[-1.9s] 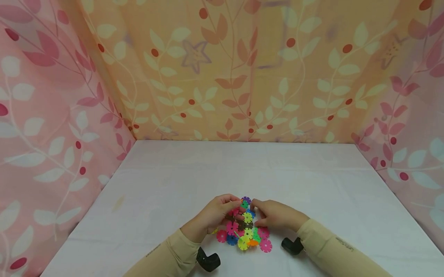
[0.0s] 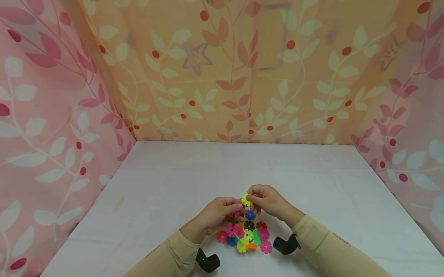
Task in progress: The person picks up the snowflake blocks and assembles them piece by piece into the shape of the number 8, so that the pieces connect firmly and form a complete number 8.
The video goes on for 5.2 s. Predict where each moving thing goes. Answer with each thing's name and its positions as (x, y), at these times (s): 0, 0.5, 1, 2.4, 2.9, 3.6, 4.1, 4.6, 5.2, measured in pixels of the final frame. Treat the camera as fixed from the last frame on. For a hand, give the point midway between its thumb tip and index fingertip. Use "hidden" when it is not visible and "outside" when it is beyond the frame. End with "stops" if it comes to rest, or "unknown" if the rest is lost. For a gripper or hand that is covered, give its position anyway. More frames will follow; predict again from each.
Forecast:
multicolored snowflake block chain: (237, 234) (241, 234) (239, 237) (238, 238) (236, 238) (243, 243) stops
orange snowflake block: hidden hidden (233, 211) (234, 213) (234, 214) (238, 223) (235, 226) stops
yellow snowflake block: (247, 200) (245, 201) (240, 204) (240, 206) (240, 207) (240, 216) (237, 215) stops
pink snowflake block: (264, 234) (264, 234) (263, 234) (249, 203) (248, 205) (247, 208) (244, 211) (242, 208) (242, 208)
red snowflake block: (262, 226) (262, 226) (262, 226) (262, 226) (262, 226) (262, 226) (262, 226) (259, 214) (250, 203)
right hand: (245, 201) (242, 203) (260, 232) (248, 208) (246, 211) (245, 213) (259, 227) (257, 216) (249, 204)

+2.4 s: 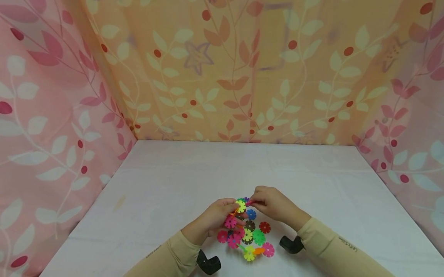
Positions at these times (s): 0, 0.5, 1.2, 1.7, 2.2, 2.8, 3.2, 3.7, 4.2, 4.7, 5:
orange snowflake block: (234, 213) (234, 214) (239, 223) (235, 226) (234, 223) (234, 223) (234, 224) (231, 229) (225, 232) stops
yellow snowflake block: (241, 206) (240, 206) (240, 215) (237, 214) (236, 212) (235, 212) (236, 213) (232, 220) (225, 224) stops
red snowflake block: (264, 227) (264, 227) (264, 227) (264, 227) (260, 214) (251, 202) (249, 202) (243, 206) (236, 209) (234, 207) (234, 206)
blue snowflake block: (251, 215) (251, 215) (251, 215) (251, 215) (251, 215) (251, 215) (251, 215) (251, 215) (251, 215) (249, 207) (244, 204)
right hand: (249, 208) (247, 211) (246, 213) (259, 227) (257, 216) (249, 203) (247, 204) (241, 207) (249, 214) (248, 210) (243, 206)

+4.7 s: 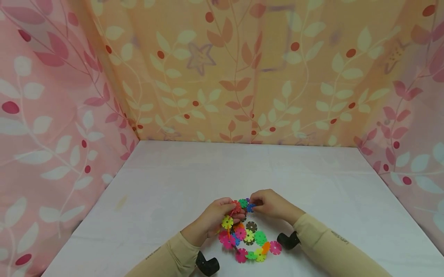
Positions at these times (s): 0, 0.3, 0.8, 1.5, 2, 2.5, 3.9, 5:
blue snowflake block: (250, 207) (246, 204) (245, 206) (244, 207) (245, 208) (256, 215) stops

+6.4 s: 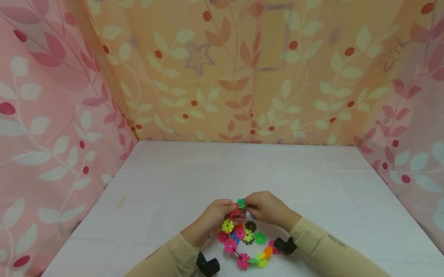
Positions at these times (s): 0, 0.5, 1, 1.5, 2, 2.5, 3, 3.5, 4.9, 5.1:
orange snowflake block: (229, 236) (225, 239) (225, 239) (225, 239) (225, 238) (224, 239) (223, 241) (224, 245) stops
yellow snowflake block: (228, 226) (224, 229) (222, 229) (223, 229) (223, 228) (222, 228) (219, 230) (220, 236) stops
red snowflake block: (235, 210) (231, 209) (229, 208) (229, 208) (228, 208) (228, 208) (225, 219) (225, 221) stops
blue snowflake block: (254, 215) (254, 215) (256, 213) (248, 203) (247, 205) (243, 205) (239, 206) stops
brown snowflake block: (250, 226) (250, 226) (250, 226) (250, 226) (250, 226) (250, 226) (250, 226) (250, 226) (246, 203) (245, 203)
right hand: (244, 212) (243, 210) (253, 214) (246, 208) (246, 209) (242, 208) (244, 212) (254, 227) (244, 208) (243, 208)

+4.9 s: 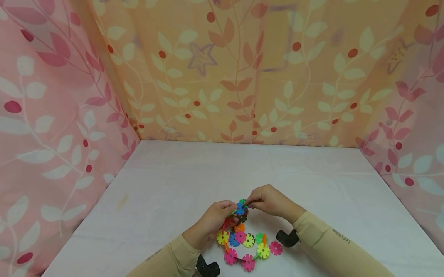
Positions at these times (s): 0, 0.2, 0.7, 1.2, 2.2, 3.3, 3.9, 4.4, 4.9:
yellow snowflake block: (223, 238) (223, 238) (222, 239) (220, 241) (219, 242) (218, 245) (217, 251) stops
red snowflake block: (228, 222) (228, 222) (227, 223) (223, 223) (221, 224) (219, 227) (213, 231) stops
blue snowflake block: (240, 209) (240, 209) (239, 211) (232, 206) (230, 206) (230, 208) (222, 217) (222, 219) (226, 217)
brown snowflake block: (248, 203) (247, 203) (246, 203) (239, 204) (237, 203) hidden hidden hidden hidden
teal green snowflake block: (243, 202) (243, 202) (244, 203) (245, 204) (246, 201) (242, 202) (228, 202) (229, 202) (235, 201)
left hand: (238, 209) (239, 209) (242, 209) (240, 208) (239, 207) (240, 210) (230, 203) (233, 209) (234, 209)
right hand: (245, 208) (244, 208) (243, 207) (245, 209) (244, 200) (237, 202) (248, 203) (231, 201) (237, 201)

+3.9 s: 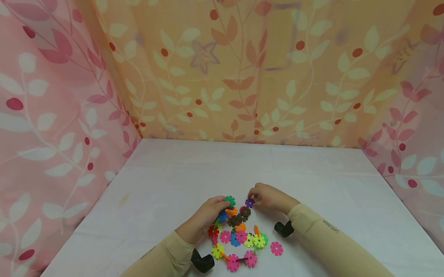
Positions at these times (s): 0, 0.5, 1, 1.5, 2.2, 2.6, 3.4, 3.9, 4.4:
teal green snowflake block: (230, 202) (231, 201) (237, 201) (234, 198) (235, 198) (239, 199) hidden hidden hidden
left hand: (231, 203) (234, 209) (235, 209) (232, 206) (227, 209) (227, 209) (227, 213) (225, 209) (224, 208)
right hand: (249, 203) (233, 201) (238, 201) (239, 195) (236, 198) (237, 199) (233, 208) stops

